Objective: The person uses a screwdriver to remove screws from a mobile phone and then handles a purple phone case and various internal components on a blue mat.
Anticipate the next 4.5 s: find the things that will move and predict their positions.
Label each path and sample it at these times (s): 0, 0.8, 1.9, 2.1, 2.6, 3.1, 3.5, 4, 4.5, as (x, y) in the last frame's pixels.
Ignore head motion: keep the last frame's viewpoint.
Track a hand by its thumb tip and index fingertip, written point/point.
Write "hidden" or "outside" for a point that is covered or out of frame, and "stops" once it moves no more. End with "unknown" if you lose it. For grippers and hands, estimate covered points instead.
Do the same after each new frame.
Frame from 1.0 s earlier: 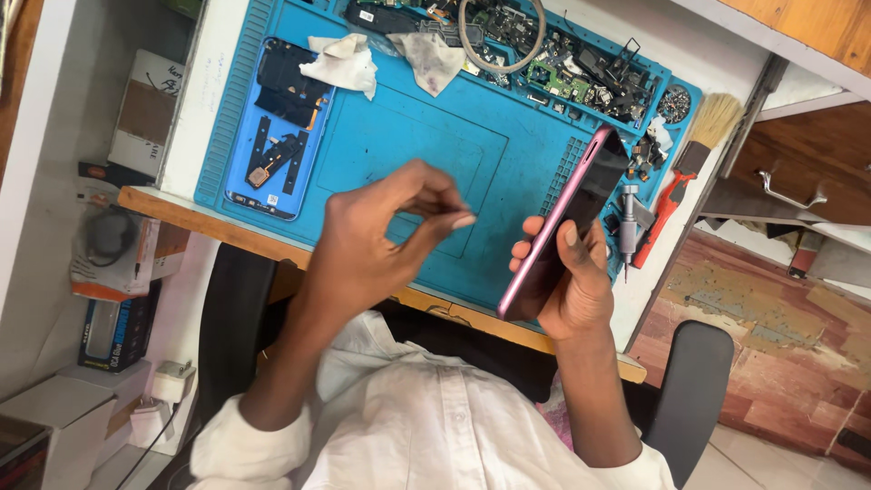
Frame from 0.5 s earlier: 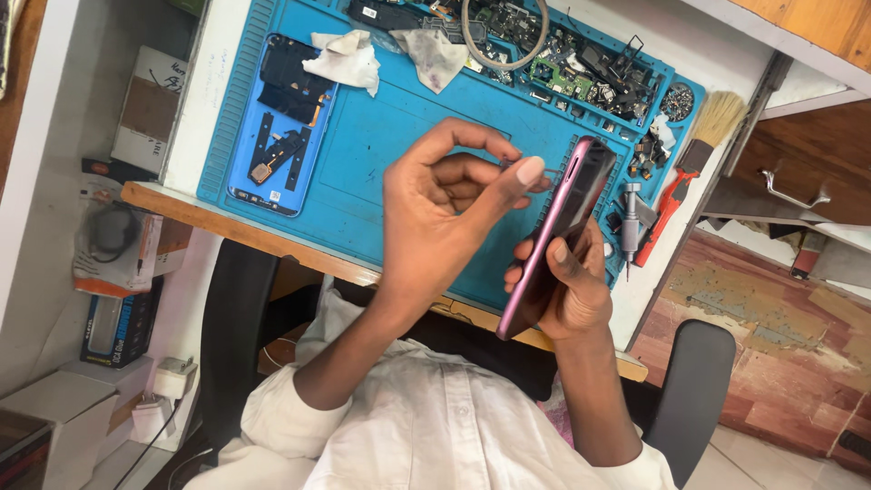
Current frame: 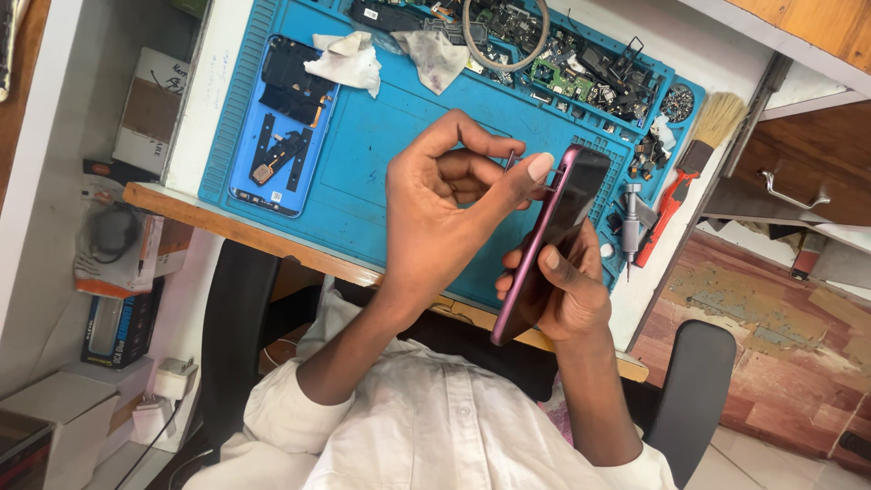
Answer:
purple smartphone: (551, 245) (538, 240) (533, 254) (535, 255) (530, 250) stops
small SIM card tray: (539, 192) (517, 178) (515, 182) (514, 194) (510, 170) (522, 175) (532, 180) hidden hidden
left hand: (536, 167)/(506, 163) (514, 150)/(524, 153) (505, 142)/(551, 159) (510, 149)/(559, 148) (499, 171)/(514, 150) (499, 180)/(508, 154) (503, 202)/(526, 165) (498, 193)/(515, 156) (489, 189)/(512, 158)
right hand: (547, 249)/(538, 204) (521, 244)/(528, 200) (533, 247)/(531, 215) (532, 250)/(530, 216) (522, 250)/(519, 206) stops

